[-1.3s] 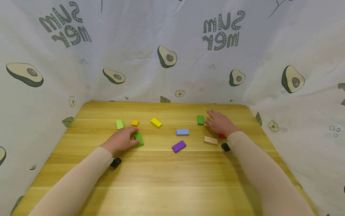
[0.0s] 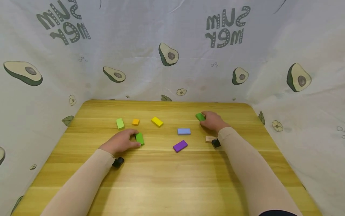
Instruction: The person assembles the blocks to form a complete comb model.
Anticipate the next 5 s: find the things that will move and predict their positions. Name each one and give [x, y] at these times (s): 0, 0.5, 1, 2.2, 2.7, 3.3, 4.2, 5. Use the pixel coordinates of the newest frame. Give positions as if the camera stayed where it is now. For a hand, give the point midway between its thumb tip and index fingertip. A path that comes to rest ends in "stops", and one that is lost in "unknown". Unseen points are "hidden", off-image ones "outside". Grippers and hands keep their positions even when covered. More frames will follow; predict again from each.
green rectangular block: [201, 117] [199, 114] [180, 107] [168, 110] stops
right hand: [208, 117] [207, 114] [188, 106] [176, 110] stops

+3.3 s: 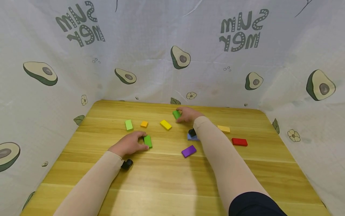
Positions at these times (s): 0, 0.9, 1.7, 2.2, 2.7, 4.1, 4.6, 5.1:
right hand: [182, 115] [183, 116] [183, 116] [178, 117] [172, 124] [172, 126] [173, 128] [178, 128]

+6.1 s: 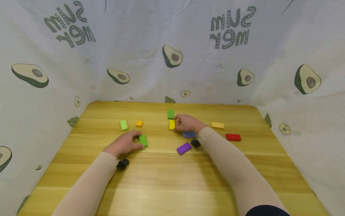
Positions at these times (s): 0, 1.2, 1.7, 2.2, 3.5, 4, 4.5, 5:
green rectangular block: [143, 140] [143, 140] [143, 140] [143, 140] [143, 140] [143, 141] [145, 140] [161, 138]
right hand: [180, 125] [179, 124] [179, 124] [179, 124] [198, 136] [201, 136] stops

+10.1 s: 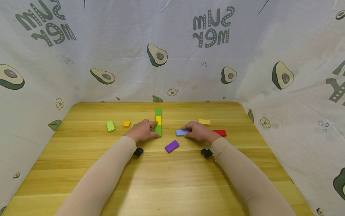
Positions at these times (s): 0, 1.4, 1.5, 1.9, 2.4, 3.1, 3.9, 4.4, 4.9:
small orange square block: [127, 124] [127, 124] [127, 124] [127, 124] [127, 123] [131, 126] [149, 139] [155, 141] [156, 142]
left hand: [165, 129] [160, 127] [153, 125] [132, 123] [131, 124] [135, 127] [154, 140] [159, 143] [161, 144]

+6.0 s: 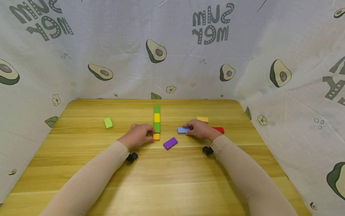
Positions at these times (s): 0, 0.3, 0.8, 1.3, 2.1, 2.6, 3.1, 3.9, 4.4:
left hand: [161, 139] [161, 138] [161, 138] [161, 138] [163, 138] [163, 137] [161, 133] [115, 121] [111, 123]

